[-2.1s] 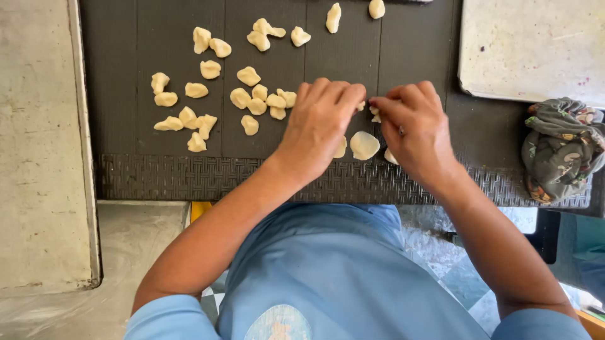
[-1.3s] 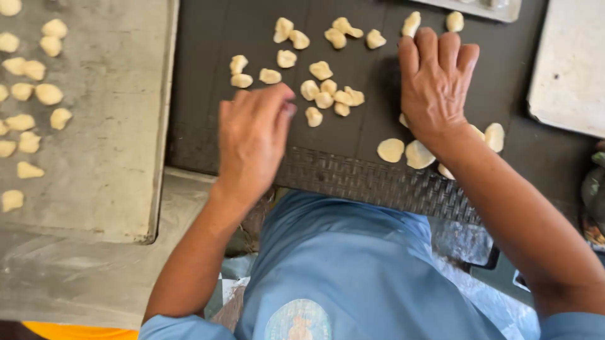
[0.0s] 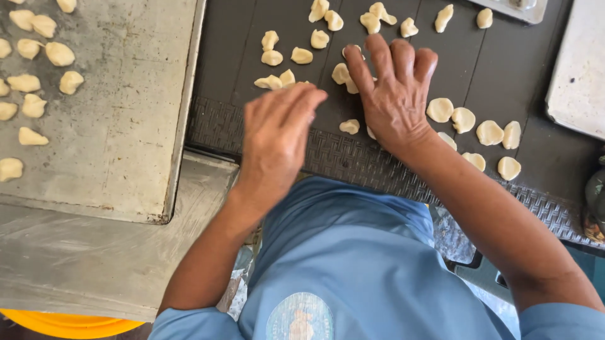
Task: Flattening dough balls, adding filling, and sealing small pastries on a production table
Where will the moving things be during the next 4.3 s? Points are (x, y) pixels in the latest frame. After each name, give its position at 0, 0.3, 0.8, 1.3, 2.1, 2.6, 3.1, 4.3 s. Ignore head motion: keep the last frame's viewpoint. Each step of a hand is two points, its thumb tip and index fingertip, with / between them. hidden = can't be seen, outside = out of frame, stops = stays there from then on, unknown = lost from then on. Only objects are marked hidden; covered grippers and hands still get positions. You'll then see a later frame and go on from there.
pale dough piece: (350, 127) (347, 128) (379, 120) stops
pale dough piece: (383, 82) (385, 80) (388, 76) (521, 99) (498, 91) (526, 104) stops
pale dough piece: (378, 94) (379, 93) (382, 91) (523, 90) (511, 93) (504, 94) stops
pale dough piece: (357, 87) (357, 87) (357, 87) (357, 87) (363, 81) (367, 78) (477, 85) hidden
pale dough piece: (363, 73) (363, 73) (363, 73) (363, 73) (358, 61) (356, 53) (456, 78) (457, 83)
pale dough piece: (357, 55) (357, 55) (357, 55) (357, 55) (357, 55) (357, 55) (357, 55) (378, 52)
left hand: (308, 111)/(323, 94) (294, 90)/(312, 74) (378, 93)/(375, 89) (510, 82)/(516, 90) (415, 11)/outside (368, 69)/(378, 61) (460, 61)/(475, 59) (344, 76)/(346, 70)
right hand: (367, 61)/(352, 47) (325, 77)/(320, 52) (402, 66)/(404, 67) (540, 93)/(537, 95) (526, 38)/(534, 30) (378, 74)/(387, 89) (483, 77)/(488, 74) (382, 45)/(386, 43)

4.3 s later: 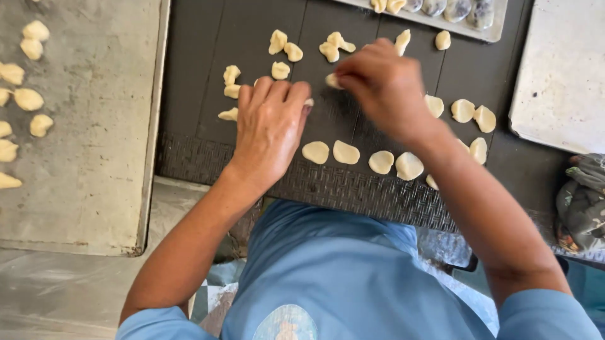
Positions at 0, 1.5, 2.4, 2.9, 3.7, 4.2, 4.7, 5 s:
pale dough piece: (334, 81) (368, 125) stops
pale dough piece: (308, 102) hidden hidden (351, 120) stops
pale dough piece: hidden (245, 136) (280, 144) stops
pale dough piece: hidden (268, 119) (297, 118) (315, 117) stops
pale dough piece: (254, 111) (254, 111) (254, 111) (254, 111) (254, 111) (254, 111) (250, 126) (245, 133)
pale dough piece: (228, 115) (228, 115) (228, 115) (228, 115) (233, 112) (216, 107) (217, 122) (208, 121)
left hand: (302, 106)/(302, 102) (233, 145)/(229, 141) (204, 137)/(203, 133) (308, 107)/(315, 108) (223, 122)/(215, 111) (214, 115)/(208, 105) (211, 126)/(213, 114) (211, 120)/(212, 114)
right hand: (336, 76)/(339, 74) (262, 120)/(268, 115) (284, 66)/(275, 63) (337, 51)/(330, 51) (241, 83)/(249, 87) (260, 112)/(259, 109) (240, 129)/(240, 121) (238, 131)/(232, 125)

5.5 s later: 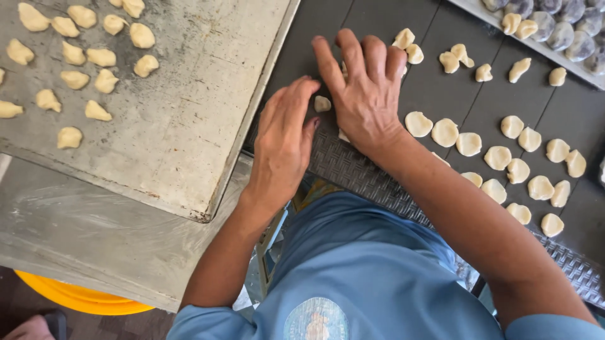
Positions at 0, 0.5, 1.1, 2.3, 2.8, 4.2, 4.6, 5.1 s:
pale dough piece: (375, 85) (375, 85) (390, 104) hidden hidden hidden hidden (386, 108)
pale dough piece: hidden hidden (357, 64) (360, 91) (354, 94) (359, 95) stops
pale dough piece: (483, 73) (483, 73) (483, 73) (483, 73) (483, 73) (483, 73) (487, 122) hidden
pale dough piece: (449, 62) (449, 62) (449, 62) (449, 62) (449, 62) (454, 70) (467, 85) (465, 106)
left hand: (310, 114)/(315, 84) (285, 83)/(292, 57) (370, 79)/(364, 84) (334, 68)/(341, 69) (302, 51)/(314, 20) (441, 69)/(445, 70) (459, 83)/(463, 80) (458, 106)/(474, 84)
right hand: (332, 67)/(320, 39) (304, 47)/(293, 25) (394, 104)/(397, 95) (363, 83)/(358, 81) (339, 16)/outside (547, 59)/(539, 38) (501, 65)/(493, 62) (525, 38)/(518, 24)

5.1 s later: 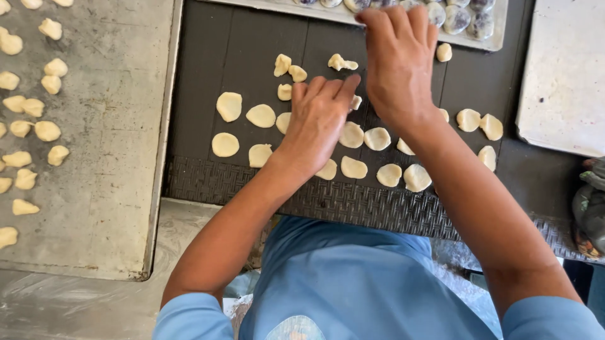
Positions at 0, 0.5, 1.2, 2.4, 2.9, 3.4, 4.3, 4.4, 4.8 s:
pale dough piece: (298, 73) (298, 73) (313, 95) (318, 100) stops
pale dough piece: (282, 65) (282, 65) (282, 65) (242, 64) (252, 77) stops
elongated dough piece: (403, 57) (403, 57) (403, 57) (403, 57) (403, 57) (403, 57) (403, 57) (403, 57) (399, 70)
left hand: (351, 102)/(356, 79) (293, 98)/(278, 68) (268, 93)/(284, 62) (236, 78)/(232, 66) (227, 83)/(241, 70) (175, 56)/(162, 21) (210, 60)/(215, 32) (203, 56)/(210, 32) (332, 16)/outside
right hand: (375, 28)/(364, 17) (296, 64)/(302, 44) (319, 31)/(298, 15) outside (247, 1)/outside (222, 10)/outside (373, 21)/(338, 14) outside (384, 34)/(397, 21)

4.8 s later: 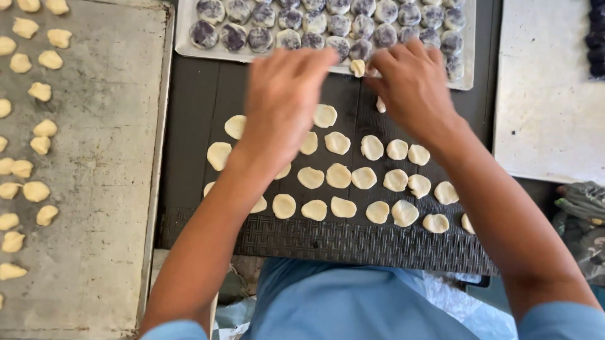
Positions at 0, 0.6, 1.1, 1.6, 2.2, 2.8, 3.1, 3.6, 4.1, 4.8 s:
elongated dough piece: (381, 104) (343, 115) (343, 115) (343, 115) (343, 115) (343, 115) (343, 115) (343, 115) hidden hidden
round dough piece: (420, 93) (420, 93) (420, 93) (420, 93) (439, 117) (431, 132) (434, 133) stops
pale dough piece: (357, 67) (322, 87) (292, 104) (293, 111) stops
pale dough piece: (374, 66) (374, 66) (374, 66) (374, 66) (390, 94) (407, 124) (403, 122) (409, 124) (414, 126) (414, 126)
left hand: (315, 74)/(333, 60) (344, 58)/(356, 51) (291, 104)/(291, 102) (248, 116)/(248, 92) (370, 59)/(379, 60) (406, 118)/(410, 115) (374, 125)/(413, 101) (390, 92)/(408, 76) outside outside
right hand: (365, 80)/(375, 68) (386, 100)/(367, 101) (342, 52)/(331, 49) (291, 46)/(283, 29) (442, 119)/(442, 113) (439, 76)/(439, 56) (442, 72)/(437, 29) (465, 68)/(474, 49) (557, 139)/(581, 114) (534, 141)/(562, 115)

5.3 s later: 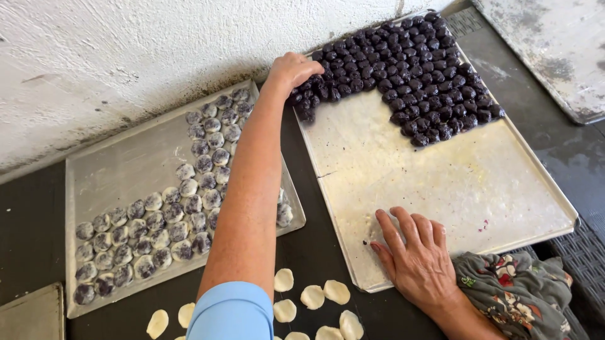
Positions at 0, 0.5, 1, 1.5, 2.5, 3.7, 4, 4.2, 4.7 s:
clump of dark purple filling balls: (306, 94) (334, 152) (346, 208) outside outside stops
left hand: (324, 72)/(311, 72) (353, 144)/(351, 134) (370, 200)/(358, 157) outside outside outside outside outside outside
right hand: (374, 243)/(380, 213) (376, 239)/(381, 211) (350, 220)/(349, 176) outside/(186, 332) (146, 324)/(142, 321) outside outside outside outside

